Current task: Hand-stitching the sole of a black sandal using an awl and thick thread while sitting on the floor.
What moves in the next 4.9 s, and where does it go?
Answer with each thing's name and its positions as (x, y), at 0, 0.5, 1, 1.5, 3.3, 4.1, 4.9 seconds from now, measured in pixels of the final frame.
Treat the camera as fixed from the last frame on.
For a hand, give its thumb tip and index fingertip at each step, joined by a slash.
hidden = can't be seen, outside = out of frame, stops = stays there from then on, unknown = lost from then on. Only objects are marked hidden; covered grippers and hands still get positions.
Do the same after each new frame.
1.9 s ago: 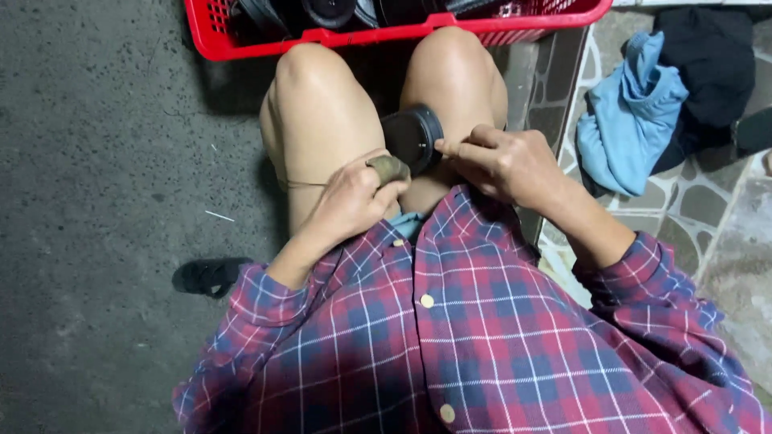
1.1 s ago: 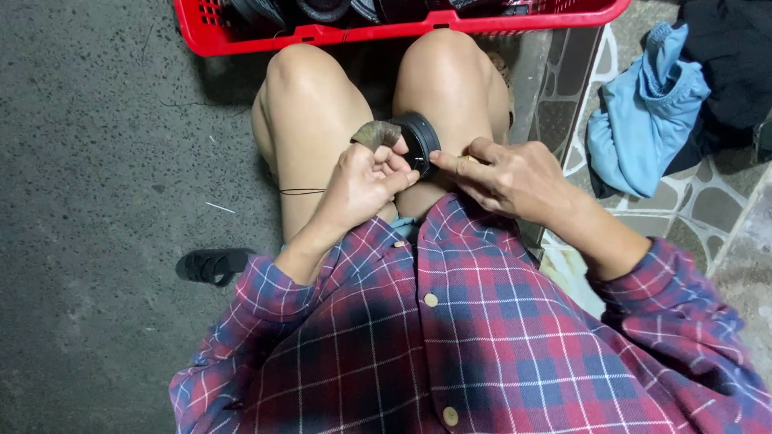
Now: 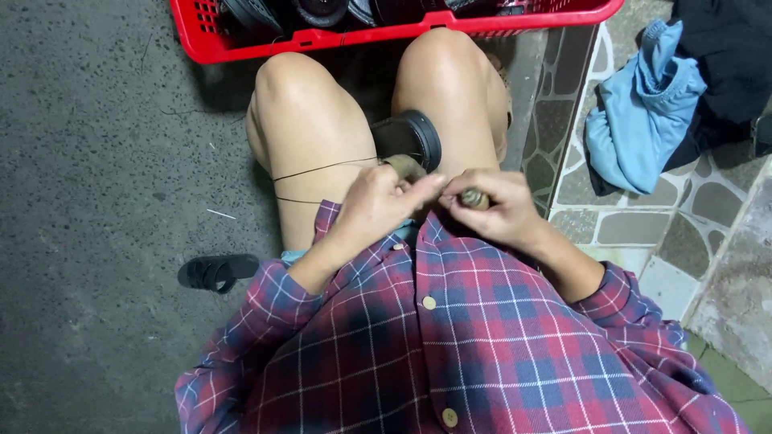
black sandal with stitched sole: (410, 139) (410, 139) (410, 145) (409, 164) (409, 164) (409, 164) (418, 158)
wooden-handled awl: (472, 197) (453, 179) (761, 121) (482, 153) (477, 181) (474, 184) (479, 175)
thick dark thread: (332, 166) (327, 166) (458, 157) (467, 114) (345, 170) (339, 186) (299, 185)
left hand: (438, 182)/(426, 186) (410, 165)/(415, 170) (405, 165)/(391, 136) (409, 171)/(411, 152) (202, 122)/(190, 115) (139, 152)/(103, 137) (428, 186)/(417, 133)
right hand: (440, 205)/(439, 198) (457, 193)/(447, 170) outside (457, 169)/(460, 158) (483, 192)/(456, 165) (479, 193)/(450, 165) (477, 189)/(441, 162)

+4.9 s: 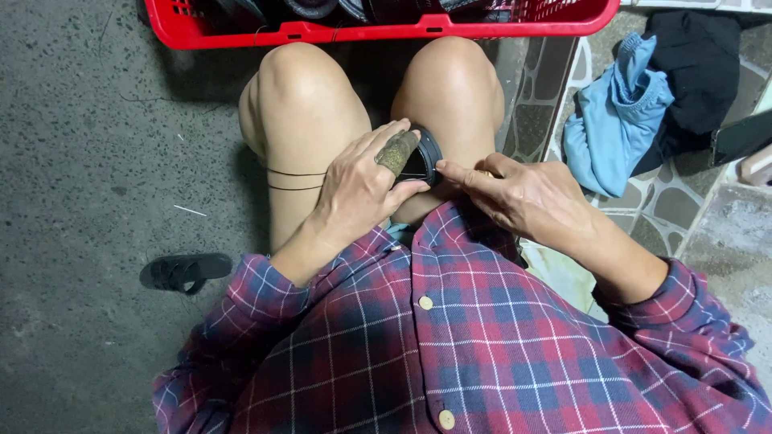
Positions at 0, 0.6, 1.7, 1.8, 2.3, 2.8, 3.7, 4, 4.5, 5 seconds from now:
black sandal with stitched sole: (416, 157) (415, 162) (419, 154) (425, 155) (441, 151) stops
wooden-handled awl: (475, 176) (476, 168) (457, 160) (458, 159) (466, 159) (472, 171) (499, 175) (470, 210) (460, 192) (715, 132)
thick dark thread: (298, 176) (298, 176) (298, 176) (298, 176) (326, 174) (314, 181) (343, 183) (331, 188) (319, 193) (461, 164)
left hand: (423, 186)/(415, 133) (427, 186)/(407, 159) (417, 175)/(411, 126) (422, 179)/(411, 136) (426, 206)/(429, 197) (414, 194)/(410, 169) (423, 200)/(418, 185) (444, 186)/(436, 197) (418, 176)/(420, 183) (406, 170)/(405, 153)
right hand: (472, 190)/(438, 162) (477, 181)/(438, 171) (455, 174)/(430, 159) (452, 173)/(433, 161) (459, 171)/(444, 163) (466, 179)/(441, 169) (461, 187)/(465, 176) (441, 221)/(444, 212) (465, 207)/(460, 184) (759, 87)/(723, 87)

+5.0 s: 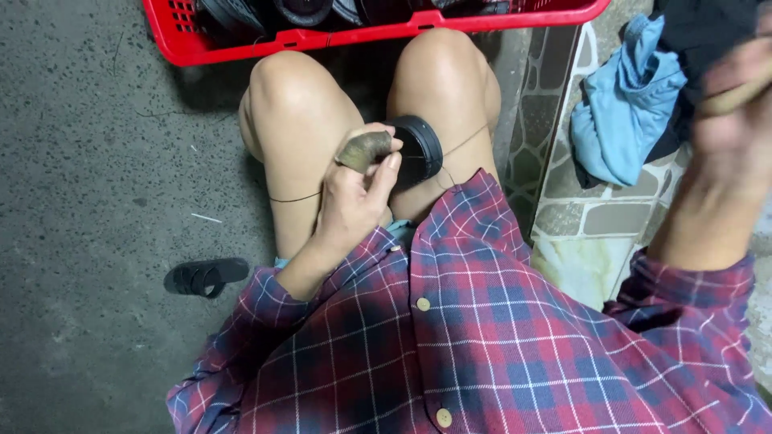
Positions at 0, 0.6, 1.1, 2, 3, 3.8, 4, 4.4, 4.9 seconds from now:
wooden-handled awl: (733, 99) (467, 146) (470, 143) (504, 131) (475, 161) (479, 152) (476, 150) (473, 149) (466, 147)
thick dark thread: (456, 152) (442, 136) (407, 99) (345, 149) (295, 174) stops
left hand: (397, 163)/(395, 146) (394, 157)/(401, 173) outside/(401, 4) (241, 135)/(274, 156) (429, 185)/(408, 125) (429, 183)/(410, 134) (432, 183)/(408, 139) (436, 183)/(404, 144) (433, 178)/(408, 136)
right hand: outside/(743, 48) (452, 160)/(451, 149) (448, 173)/(448, 173) (483, 149)/(469, 113) (473, 177)/(436, 150) (493, 161)/(437, 152) (477, 174)/(443, 158) (475, 168)/(450, 162) (452, 168)/(447, 156)

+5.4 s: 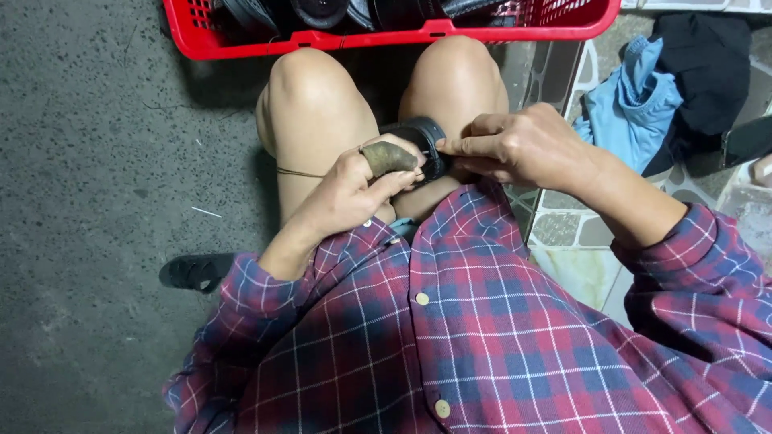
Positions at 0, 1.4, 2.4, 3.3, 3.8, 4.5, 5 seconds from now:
wooden-handled awl: (472, 146) (537, 146) (468, 193) (673, 103) (476, 136) (478, 146) (461, 144)
thick dark thread: (303, 174) (473, 149) (315, 192) (477, 131) (449, 146) (424, 132) (389, 180)
left hand: (415, 173)/(422, 167) (424, 145)/(423, 128) (430, 174)/(425, 192) (408, 157)/(404, 131) (424, 169)/(425, 171) (409, 0)/(417, 33) (343, 53)/(368, 90)
right hand: (463, 161)/(455, 153) (554, 154)/(514, 139) (454, 200)/(452, 189) (713, 49)/(685, 30) (460, 152)/(460, 142) (451, 172)/(449, 172) (432, 170)/(438, 132)

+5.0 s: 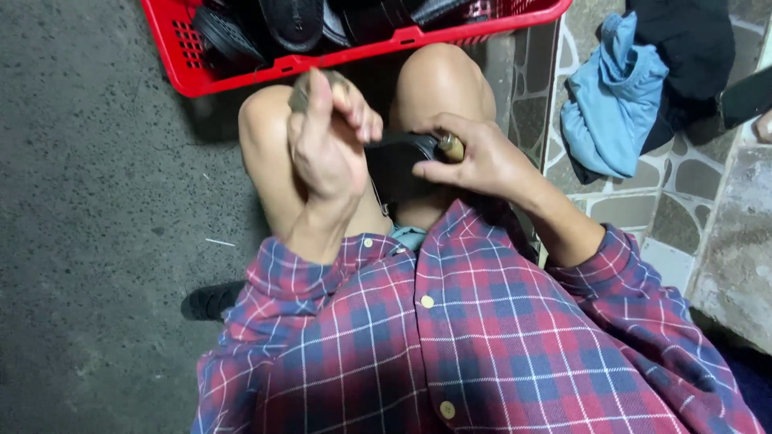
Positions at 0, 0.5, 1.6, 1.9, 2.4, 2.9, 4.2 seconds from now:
black sandal with stitched sole: (401, 165) (419, 167) (399, 171) (406, 172) stops
wooden-handled awl: (450, 146) (482, 191) (459, 149) (476, 140) (467, 197) (463, 197) (458, 193)
thick dark thread: (376, 193) hidden (372, 209) (387, 198) (350, 187) (311, 175) (311, 175)
left hand: (313, 79)/(344, 110) (383, 156)/(406, 164) (367, 216)/(363, 206) (350, 139)/(361, 148) (357, 139)/(341, 95) (427, 214)/(420, 157) (431, 211)/(419, 168)
right hand: (423, 175)/(426, 135) (452, 194)/(470, 151) (429, 175)/(432, 168) (451, 152)/(448, 130) (469, 208)/(444, 178) (465, 209)/(437, 188) (460, 203)/(434, 194)

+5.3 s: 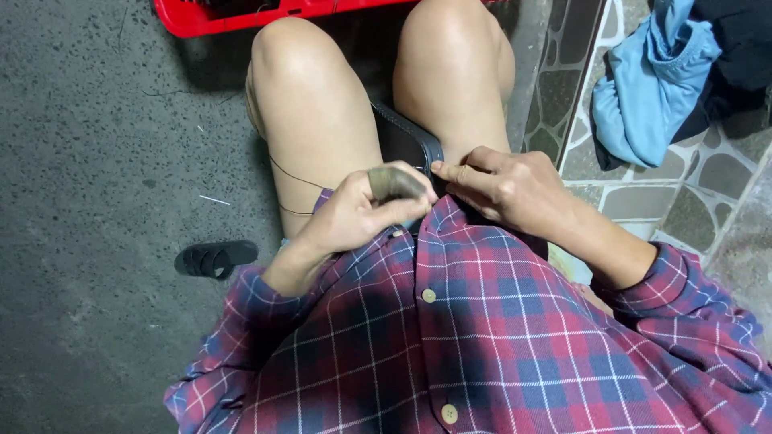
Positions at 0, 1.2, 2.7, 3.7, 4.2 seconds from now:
black sandal with stitched sole: (408, 143) (418, 154) (413, 172) stops
wooden-handled awl: (468, 177) (537, 188) (457, 196) (479, 172) (468, 169)
thick dark thread: (298, 180) (451, 172) (316, 175) (433, 179) (313, 157)
left hand: (421, 208)/(426, 201) (412, 163)/(413, 148) (409, 178)/(416, 186) (376, 129)/(394, 140) (387, 5)/(402, 49)
right hand: (456, 186)/(444, 174) (525, 211)/(500, 172) (456, 205)/(441, 186) (451, 195)/(447, 193) (439, 194)/(445, 199)

